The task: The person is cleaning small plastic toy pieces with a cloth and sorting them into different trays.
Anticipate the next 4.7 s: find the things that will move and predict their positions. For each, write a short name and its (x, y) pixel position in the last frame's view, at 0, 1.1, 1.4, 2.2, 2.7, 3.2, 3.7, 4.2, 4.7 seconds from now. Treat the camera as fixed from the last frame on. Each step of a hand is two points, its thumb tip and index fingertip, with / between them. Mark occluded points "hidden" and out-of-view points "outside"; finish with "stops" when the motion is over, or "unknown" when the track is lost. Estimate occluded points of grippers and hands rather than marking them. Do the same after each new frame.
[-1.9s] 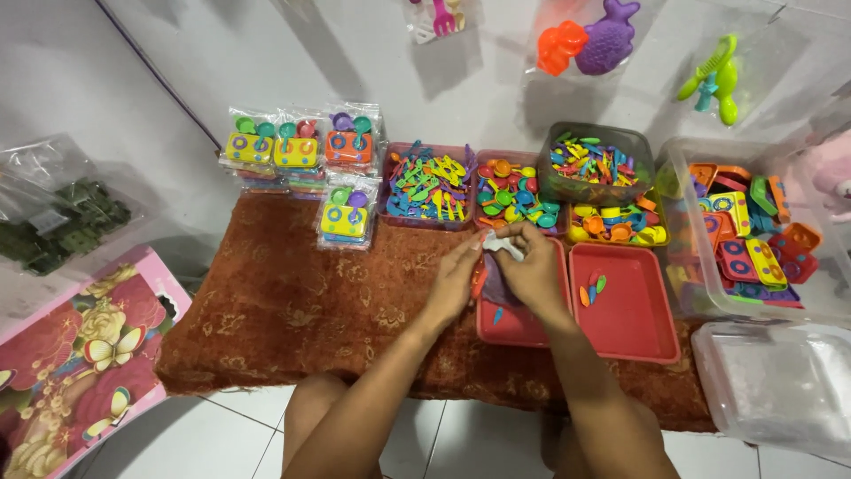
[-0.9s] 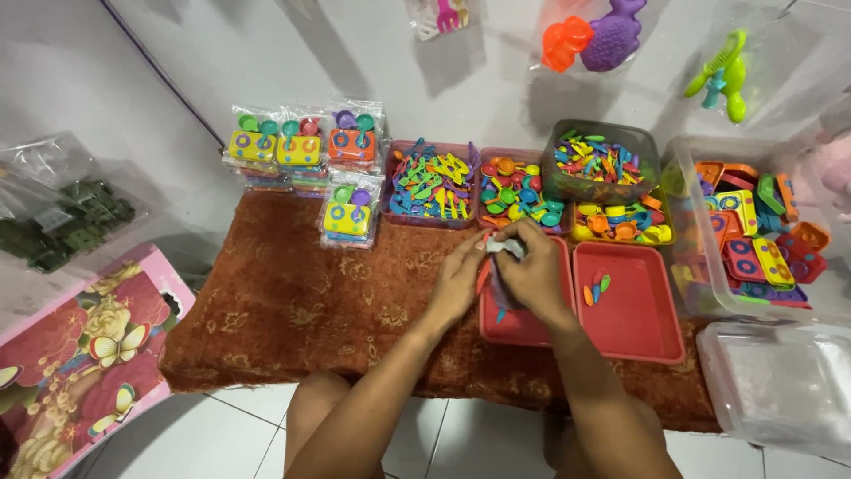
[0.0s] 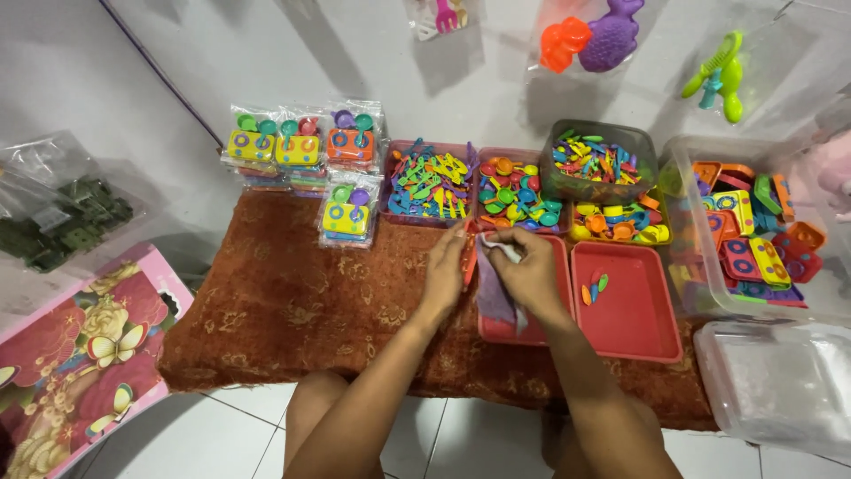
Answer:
orange toy stove: (471, 258) (471, 257) (469, 257) (468, 258) (463, 259) (463, 248) (459, 244) (458, 244) (454, 238)
purple cloth: (495, 286) (466, 272) (463, 272) (488, 256) (479, 289) (471, 277) (456, 274) (460, 291) (464, 307)
left hand: (458, 233)/(471, 220) (457, 235)/(471, 242) (460, 233)/(473, 247) (455, 230)/(471, 230) (459, 240)/(474, 227) (454, 233)/(468, 216) (452, 226)/(465, 222) (452, 231)/(465, 223) (446, 228)/(455, 209)
right hand: (491, 254)/(484, 241) (473, 267)/(461, 265) (475, 267)/(461, 262) (489, 258)/(481, 247) (472, 263)/(465, 254) (477, 267)/(464, 260) (468, 273)/(459, 274) (459, 287)/(451, 289) (467, 279)/(461, 273)

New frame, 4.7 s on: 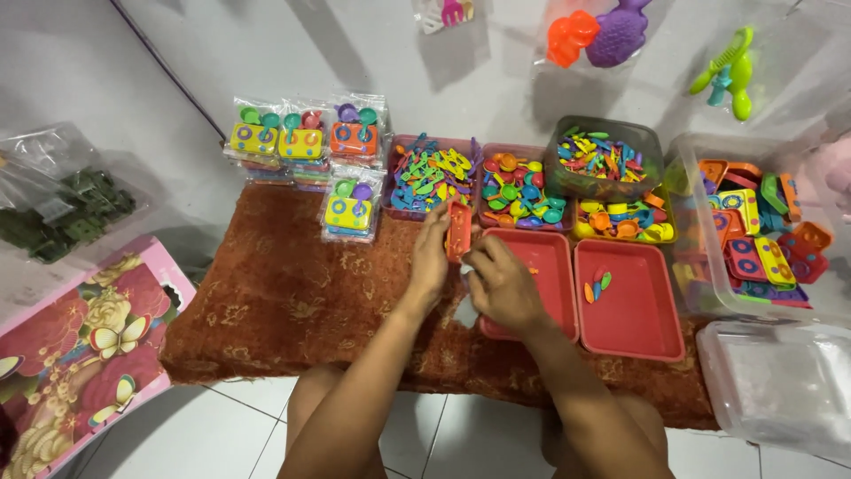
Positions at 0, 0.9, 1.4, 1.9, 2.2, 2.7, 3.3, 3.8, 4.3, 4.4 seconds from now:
orange toy stove: (457, 232) (452, 236) (456, 230) (454, 234) (452, 230) (434, 231) (447, 233) (451, 234) stops
purple cloth: (467, 301) (477, 267) (462, 293) (460, 292) (456, 276) (444, 271) (455, 273) (459, 281) stops
left hand: (450, 221)/(460, 202) (431, 211)/(452, 197) (441, 217)/(456, 202) (438, 218)/(457, 201) (426, 214)/(449, 197) (405, 213)/(431, 196) (428, 216)/(447, 199) (430, 216)/(454, 203) stops
right hand: (470, 272)/(465, 266) (491, 251)/(492, 237) (463, 266)/(452, 254) (459, 291)/(448, 275) (463, 278)/(447, 270) (457, 277)/(440, 267) (461, 275)/(448, 264) (461, 267)/(450, 254) stops

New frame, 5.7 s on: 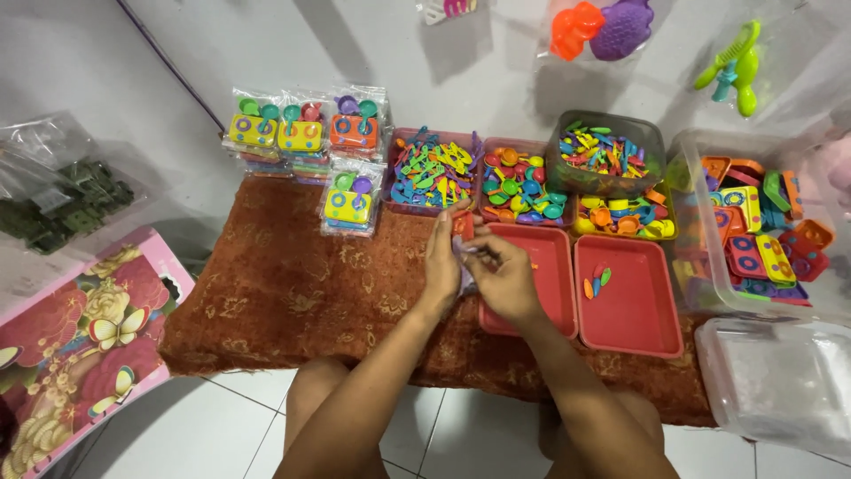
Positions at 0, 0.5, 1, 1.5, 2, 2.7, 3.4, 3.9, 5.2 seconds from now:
orange toy stove: (464, 229) (452, 228) (450, 228) (453, 228) (446, 229) (459, 230) (468, 249) (464, 255) hidden
purple cloth: (465, 270) (460, 270) (459, 286) (456, 290) (458, 270) (457, 306) (484, 275) (479, 289) (529, 245)
left hand: (445, 214)/(467, 200) (433, 209)/(456, 194) (427, 207)/(454, 190) (433, 211)/(455, 193) (422, 211)/(447, 193) (440, 214)/(462, 196) (449, 217)/(471, 211) (451, 222)/(473, 212) (452, 290)/(436, 259)
right hand: (465, 261)/(465, 249) (458, 268)/(446, 249) (469, 256)/(468, 246) (462, 259)/(455, 252) (455, 259)/(446, 254) (474, 257)/(474, 249) (492, 242)/(482, 236) (477, 252)/(476, 239) (560, 234)/(562, 222)

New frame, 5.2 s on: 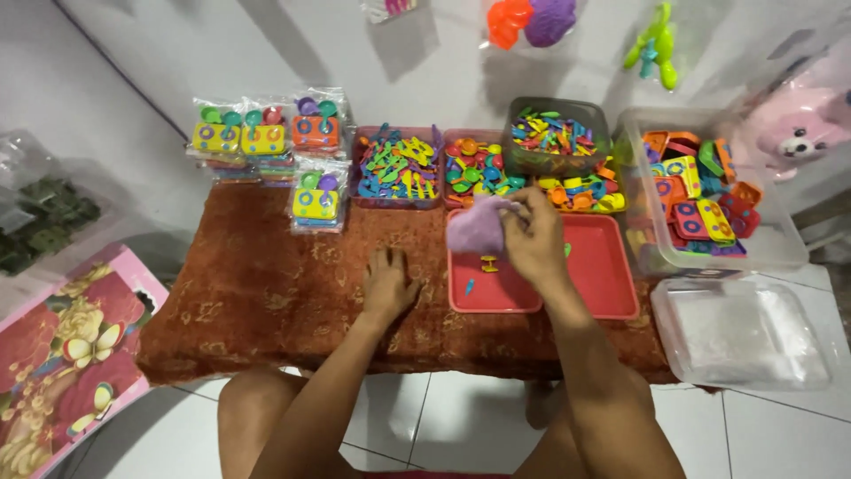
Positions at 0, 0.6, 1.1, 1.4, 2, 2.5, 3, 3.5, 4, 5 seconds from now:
purple cloth: (477, 228) (431, 268) (401, 250) (399, 247) (400, 242) (399, 243) (393, 242) (395, 241) (399, 243) (403, 249)
left hand: (419, 282)/(401, 253) (387, 218)/(430, 231) (361, 208)/(387, 216) (363, 206)/(386, 209) (368, 201)/(388, 203) (366, 202)/(381, 208) (365, 200)/(376, 209) (371, 206)/(379, 212) (373, 214)/(382, 218) (377, 222)/(389, 223)
right hand: (505, 215)/(506, 203) (552, 194)/(554, 187) (548, 270)/(544, 247) (548, 268)/(547, 261) (582, 144)/(590, 140) (555, 277)/(550, 262) (578, 208)/(574, 207) (521, 190)/(514, 187) (479, 251)/(474, 239) (487, 277)/(484, 268)

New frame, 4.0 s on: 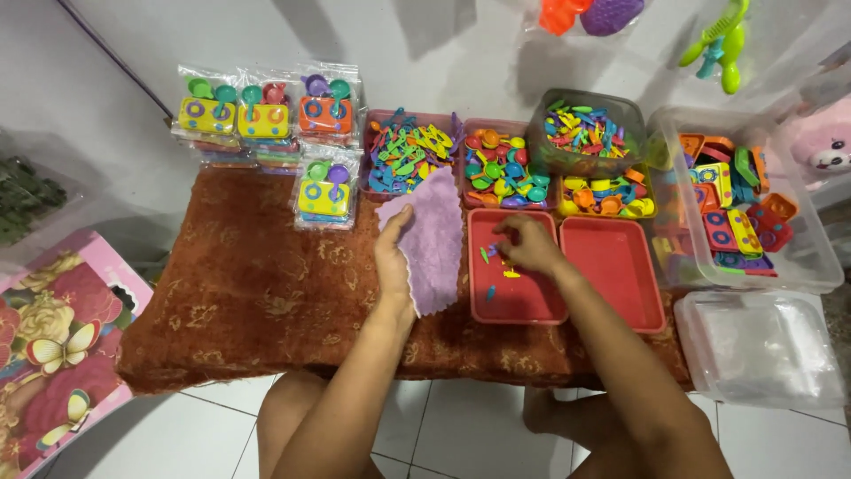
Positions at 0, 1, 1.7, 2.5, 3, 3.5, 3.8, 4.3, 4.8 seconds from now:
purple cloth: (431, 239) (435, 246) (433, 242) (432, 245) (429, 237) (440, 248) (464, 266) (457, 251) (459, 239)
yellow joined pair of toy pieces: (511, 271) (511, 271) (511, 271) (511, 271) (511, 271) (505, 269) (468, 248) (460, 239) (462, 231)
small green toy piece: (484, 254) hidden (486, 308) hidden hidden hidden hidden hidden hidden
left hand: (405, 206)/(412, 210) (410, 215)/(420, 216) (412, 208)/(423, 209) (403, 211)/(413, 212) (407, 207)/(416, 210) (417, 215)/(432, 219) (448, 230)/(467, 237) (440, 211)/(460, 218) (439, 201)/(460, 209)
right hand: (500, 246)/(495, 233) (507, 274)/(504, 264) (494, 300)/(488, 299) (523, 251)/(515, 241) (549, 179)/(552, 163) (515, 262)/(509, 259) (484, 243)/(476, 228) (467, 247)/(461, 243) (472, 237)/(458, 235)

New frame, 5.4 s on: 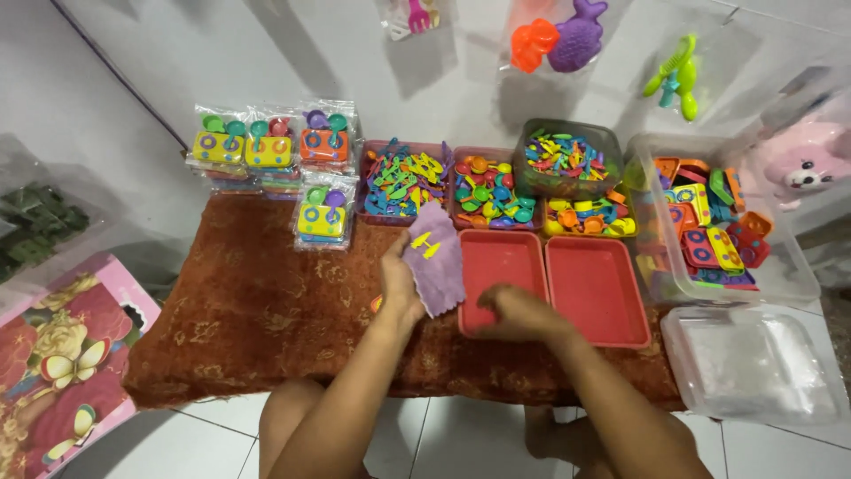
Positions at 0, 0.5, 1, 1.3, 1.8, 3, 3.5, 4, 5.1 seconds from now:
purple cloth: (433, 259) (427, 251) (430, 251) (430, 252) (428, 252) (429, 255) (441, 264) (455, 275) (445, 258)
red plastic tray: (503, 282) (538, 285) (607, 288) (600, 289) (601, 294) (593, 296) stops
dark translucent tub of small toy pieces: (568, 157) (568, 157) (568, 157) (568, 157) (568, 157) (607, 220) (597, 289) stops
yellow joined pair of toy pieces: (425, 245) (420, 237) (424, 237) (423, 238) (418, 237) (419, 239) (434, 252) (450, 268) (461, 234)
left hand: (408, 226)/(430, 229) (398, 220)/(417, 220) (401, 220)/(419, 220) (401, 221)/(419, 221) (400, 222)/(418, 222) (401, 229)/(426, 222) (416, 230)/(435, 232) (440, 233)/(463, 244) (431, 228)/(456, 232)
right hand: (480, 331)/(484, 306) (521, 345)/(529, 347) (594, 352)/(588, 342) (589, 354)/(585, 345) (543, 285)/(555, 278) (658, 241)/(658, 245) (633, 284)/(647, 287) (460, 264)/(448, 259) (470, 243)/(459, 239)

